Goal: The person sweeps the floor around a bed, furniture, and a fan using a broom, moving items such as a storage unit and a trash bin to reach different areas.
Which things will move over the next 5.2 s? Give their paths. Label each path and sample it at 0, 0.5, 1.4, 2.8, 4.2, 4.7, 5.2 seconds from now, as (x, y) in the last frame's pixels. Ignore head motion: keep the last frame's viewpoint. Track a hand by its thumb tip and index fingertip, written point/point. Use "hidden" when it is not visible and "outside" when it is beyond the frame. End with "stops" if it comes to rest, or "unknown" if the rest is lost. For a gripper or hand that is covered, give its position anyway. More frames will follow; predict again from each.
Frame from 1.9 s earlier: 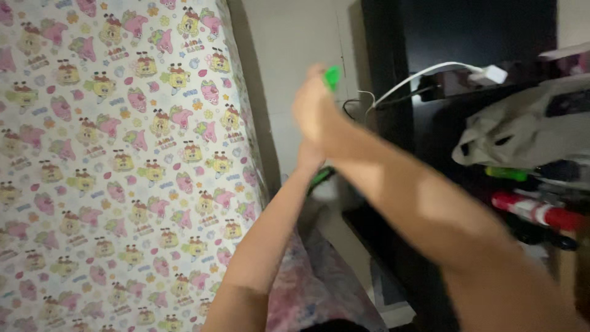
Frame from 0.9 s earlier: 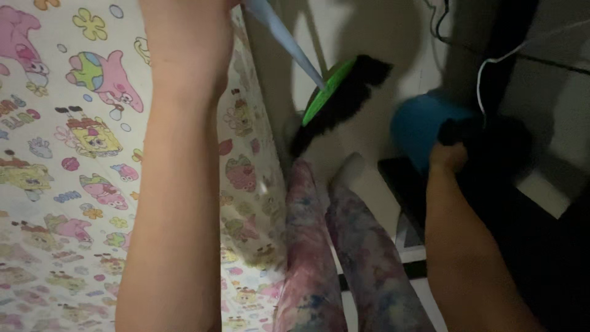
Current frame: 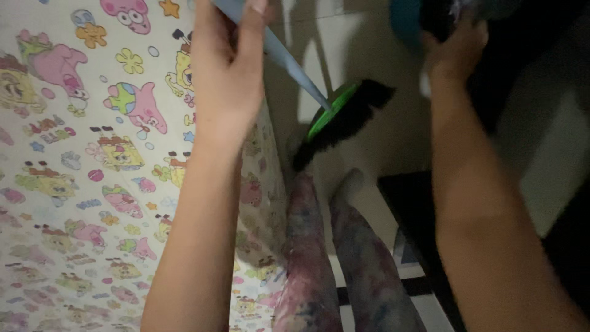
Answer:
green broom with black bristles and pale blue handle: (293, 69) (312, 113) (439, 147) (383, 142) hidden hidden outside
blue trash bin with black liner: (442, 23) (471, 6) (471, 6) (471, 6) (458, 17) (431, 127) (430, 132)
left hand: (258, 5)/(254, 4) (330, 110)/(318, 90) (459, 136)/(443, 106) (348, 139)/(353, 124) unknown
right hand: (430, 39)/(463, 16) (346, 112)/(333, 63) (419, 134)/(430, 119) (315, 188)/(308, 168) (422, 92)/(427, 83) (406, 167)/(406, 174) (396, 151)/(401, 154)

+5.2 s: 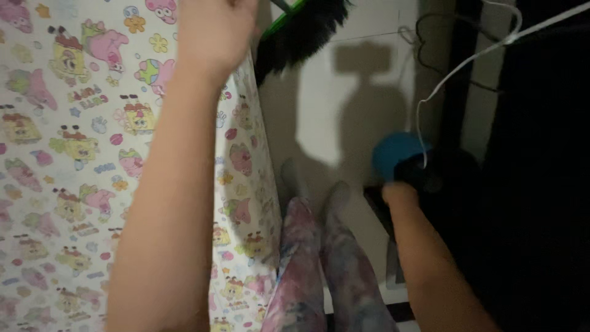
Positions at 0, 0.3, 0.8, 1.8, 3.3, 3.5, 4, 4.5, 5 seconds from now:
green broom with black bristles and pale blue handle: (290, 14) (284, 70) (344, 114) (386, 170) (431, 147) (435, 127) (544, 18) (427, 100) (423, 6)
blue trash bin with black liner: (417, 168) (410, 220) stops
left hand: outside (294, 82)/(292, 75) (301, 180)/(310, 144) (305, 267)/(298, 233) (363, 200)/(361, 165) (357, 189)/(357, 154) (338, 171)/(336, 134) (291, 194)/(290, 154) (280, 232)/(273, 204)
right hand: (385, 181)/(390, 185) (349, 110)/(333, 106) (361, 160)/(360, 159) (437, 137)/(439, 130) (481, 126)/(477, 113) (485, 105)/(480, 88) (501, 60)/(502, 41) (459, 95)/(462, 84) (456, 62)/(463, 29)

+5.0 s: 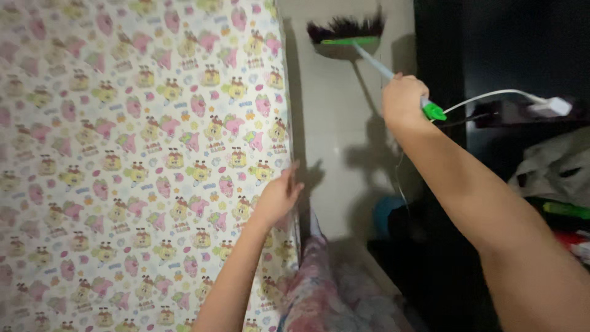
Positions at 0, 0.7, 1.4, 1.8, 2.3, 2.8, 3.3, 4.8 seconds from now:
green broom with black bristles and pale blue handle: (380, 67) (388, 242) (357, 284) (361, 197) outside outside (350, 230) (337, 41)
left hand: (301, 186)/(297, 168) (358, 291)/(373, 277) outside/(350, 328) outside outside outside outside (298, 60)/(308, 69)
right hand: (400, 93)/(402, 79) (433, 232)/(429, 218) (368, 255)/(368, 248) (392, 224)/(391, 214) (387, 302)/(395, 292) outside (378, 214)/(379, 208) (358, 75)/(358, 75)

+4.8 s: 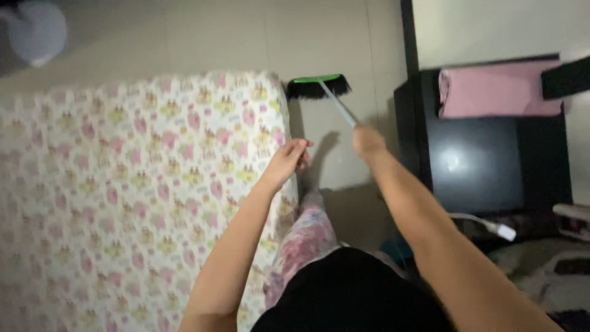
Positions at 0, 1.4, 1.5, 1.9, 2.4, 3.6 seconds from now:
green broom with black bristles and pale blue handle: (338, 105) (392, 6) (433, 10) (441, 96) outside outside
left hand: (303, 143)/(312, 147) (328, 27)/(333, 22) (347, 14)/(351, 12) outside outside outside
right hand: (358, 134)/(358, 133) outside outside (482, 68)/(478, 75) (423, 14)/(429, 15) outside

